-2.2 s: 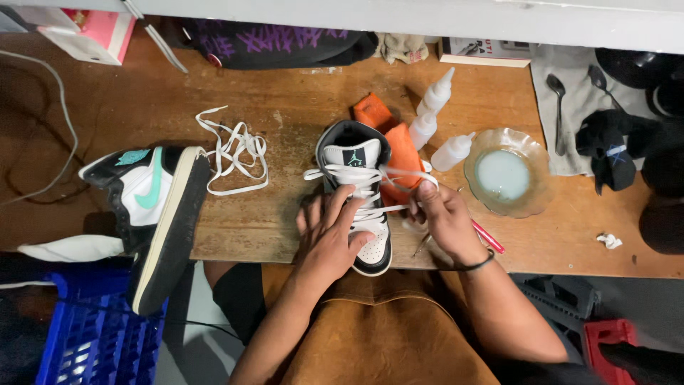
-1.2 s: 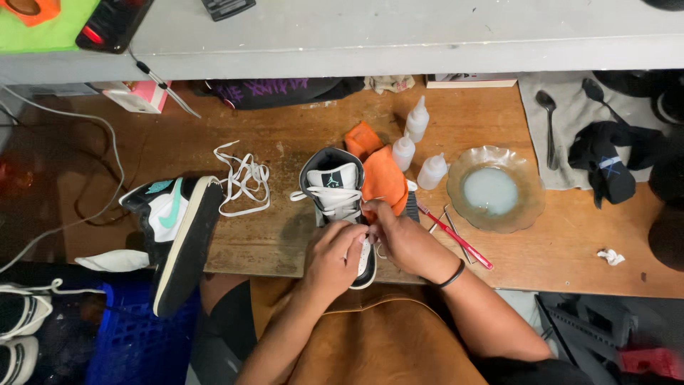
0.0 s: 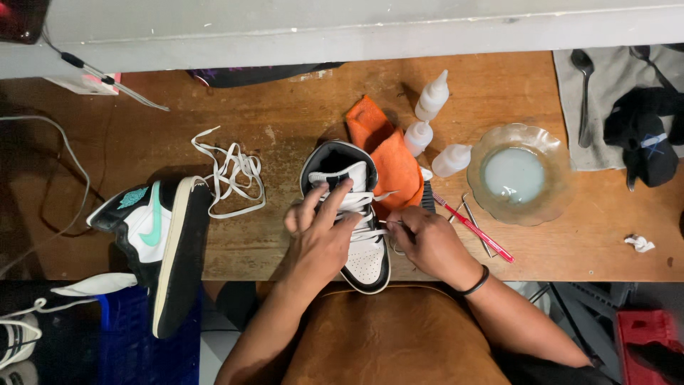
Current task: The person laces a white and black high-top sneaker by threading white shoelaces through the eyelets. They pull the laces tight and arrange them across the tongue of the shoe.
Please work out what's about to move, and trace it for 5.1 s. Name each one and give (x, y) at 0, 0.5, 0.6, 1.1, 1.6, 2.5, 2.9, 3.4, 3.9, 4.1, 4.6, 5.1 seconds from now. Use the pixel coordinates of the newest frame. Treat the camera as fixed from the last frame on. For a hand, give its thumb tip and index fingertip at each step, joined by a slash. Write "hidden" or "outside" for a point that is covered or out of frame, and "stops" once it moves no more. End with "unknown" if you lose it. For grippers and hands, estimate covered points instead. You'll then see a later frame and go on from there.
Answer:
white sneaker shoelace: (367, 231) (365, 230) (366, 230) (364, 229) (364, 229) (364, 231) (366, 233) (365, 233) (364, 233) (359, 233) (290, 221) (351, 231)
left hand: (350, 223)/(356, 218) (353, 217)/(361, 221) (356, 219)/(361, 220) (357, 219)/(362, 222) (347, 219)/(360, 220) (359, 220)/(360, 223) (359, 217)/(359, 221) (362, 220)/(360, 224) (359, 220)/(358, 223) (356, 218)/(358, 221) (143, 227)/(145, 225) (345, 228)/(346, 213)
right hand: (385, 227)/(388, 222) (384, 228)/(385, 220) (383, 227)/(384, 219) (380, 225)/(377, 218) (376, 224)/(373, 217) (375, 225)/(373, 224) (376, 239)/(377, 231) (382, 238)/(381, 230) (379, 229)/(376, 230) (381, 234)/(381, 236) (387, 235)/(383, 241) (367, 240)/(374, 239)

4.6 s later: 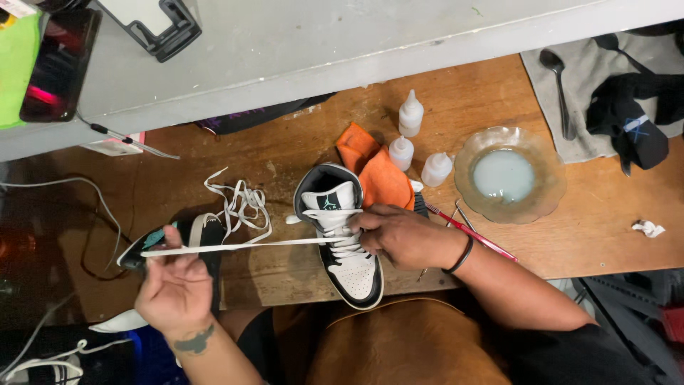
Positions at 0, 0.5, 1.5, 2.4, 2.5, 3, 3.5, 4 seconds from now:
white sneaker shoelace: (289, 243) (342, 245) (289, 242) (277, 246) (264, 252) (309, 272) (309, 258) (313, 296)
left hand: (158, 260)/(159, 257) (336, 243)/(336, 229) (212, 245)/(223, 243) (174, 259)/(185, 258) (147, 279)/(161, 285) (253, 268)/(260, 254) (262, 274)/(258, 292) (262, 337)/(277, 345)
right hand: (379, 246)/(375, 251) (361, 253)/(367, 251) (361, 246)/(358, 246) (371, 238)/(355, 241) (374, 237)/(355, 242) (384, 242)/(359, 245) (361, 243)/(354, 252) (336, 288)/(338, 288)

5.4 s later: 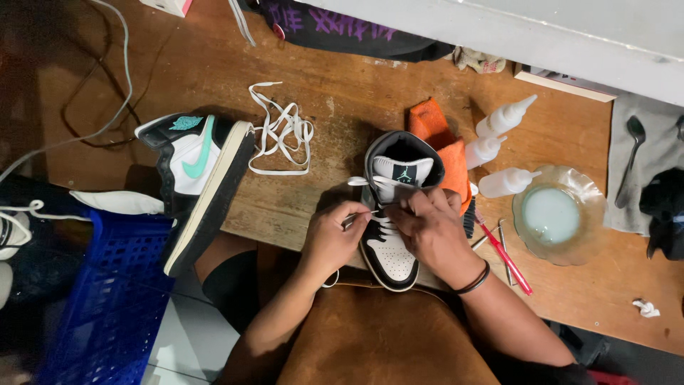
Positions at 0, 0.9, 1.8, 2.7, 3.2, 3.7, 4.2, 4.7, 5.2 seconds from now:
white and black high-top sneaker: (395, 211) (398, 212) (401, 212) (408, 211) (415, 213) (415, 215) (413, 215) (413, 210) (417, 209)
white sneaker shoelace: (382, 222) (383, 224) (380, 223) (425, 207) (449, 200) (399, 212) (431, 212) (401, 213) (405, 214)
left hand: (367, 216)/(368, 212) (376, 208)/(372, 199) (384, 208)/(377, 196) (392, 226)/(383, 219) (366, 230)/(371, 236) (374, 226)/(374, 224) (373, 219)/(376, 218) (373, 214)/(381, 208) (393, 217)/(387, 201)
right hand: (393, 213)/(389, 216) (388, 207)/(387, 209) (391, 208)/(391, 212) (491, 200)/(486, 197) (605, 204)/(605, 204) (412, 208)/(413, 203) (539, 202)/(524, 205) (413, 215)/(418, 210) (412, 214)/(418, 214)

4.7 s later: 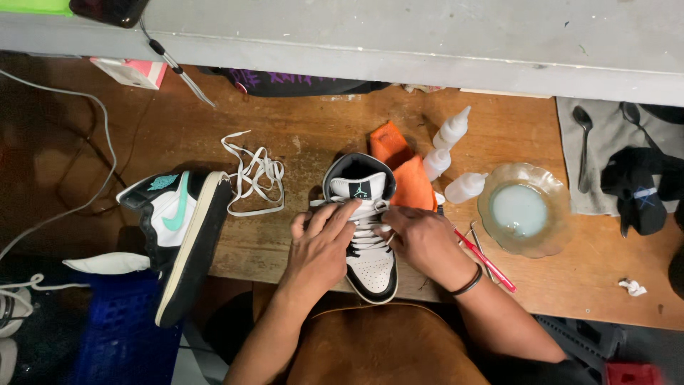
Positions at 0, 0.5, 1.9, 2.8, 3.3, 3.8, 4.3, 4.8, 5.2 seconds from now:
white and black high-top sneaker: (363, 227) (364, 225) (361, 226) (364, 230) (362, 230) (347, 234) (339, 232) stops
white sneaker shoelace: (370, 231) (374, 232) (409, 257) (317, 274) (301, 284) (328, 238) (338, 230) stops
left hand: (342, 236)/(349, 230) (361, 237)/(353, 222) (428, 312)/(439, 288) outside (184, 344)/(190, 317) (300, 249)/(307, 245) (313, 235)/(318, 224) (319, 236)/(331, 224) (331, 226)/(334, 219)
right hand: (381, 232)/(386, 226) (380, 230)/(387, 229) (492, 291)/(472, 295) (377, 199)/(365, 191) (346, 200)/(359, 187) (336, 188)/(341, 181) (334, 184)/(338, 173) (330, 183)/(323, 163) (336, 181)/(333, 167)

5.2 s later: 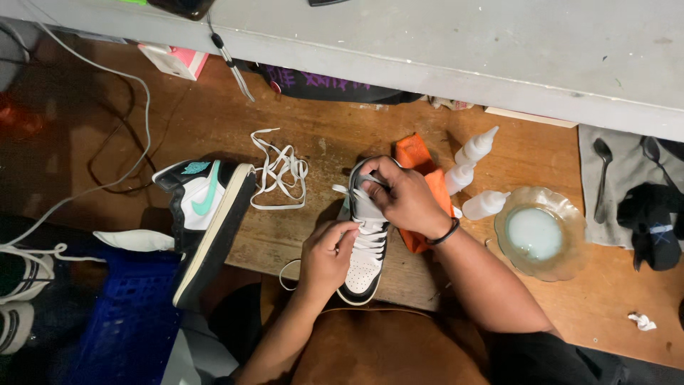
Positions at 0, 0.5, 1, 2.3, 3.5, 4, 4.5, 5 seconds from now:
white sneaker shoelace: (364, 235) (365, 236) (365, 237) (355, 241) (383, 221) (368, 232) (370, 231) (414, 224)
left hand: (354, 228)/(357, 221) (351, 228)/(354, 226) (360, 224)/(359, 225) (362, 218)/(370, 162) (374, 203)/(387, 176) (328, 221)/(333, 217) (346, 249)/(338, 236) (352, 248)/(348, 242)
right hand: (365, 185)/(363, 171) (355, 187)/(355, 172) (353, 186)/(351, 173) (371, 195)/(368, 188) (478, 188)/(477, 188) (386, 233)/(391, 224) (403, 220)/(405, 231) (547, 208)/(522, 212)

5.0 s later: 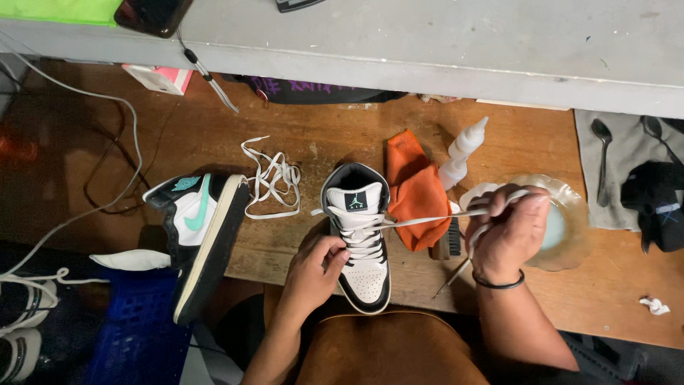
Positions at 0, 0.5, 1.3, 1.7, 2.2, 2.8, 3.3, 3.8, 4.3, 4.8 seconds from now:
white sneaker shoelace: (406, 224) (365, 237) (369, 236) (366, 235) (369, 231) (373, 236) (370, 234) (368, 237) (368, 235) (394, 231)
left hand: (347, 252)/(343, 246) (354, 243)/(345, 236) (349, 245)/(348, 236) (347, 245)/(350, 234) (348, 245)/(349, 234) (347, 247)/(353, 236) (350, 244)/(346, 234) (347, 247)/(355, 239) (346, 246)/(353, 237) (359, 248)/(362, 236)
right hand: (539, 199)/(515, 204) (377, 238)/(387, 232) (402, 233)/(410, 234) (387, 236)/(390, 238) (399, 217)/(407, 226) (390, 241)/(391, 247) (386, 250)/(385, 251) (387, 241)/(385, 231) (385, 230)/(389, 226) (439, 242)/(439, 243)

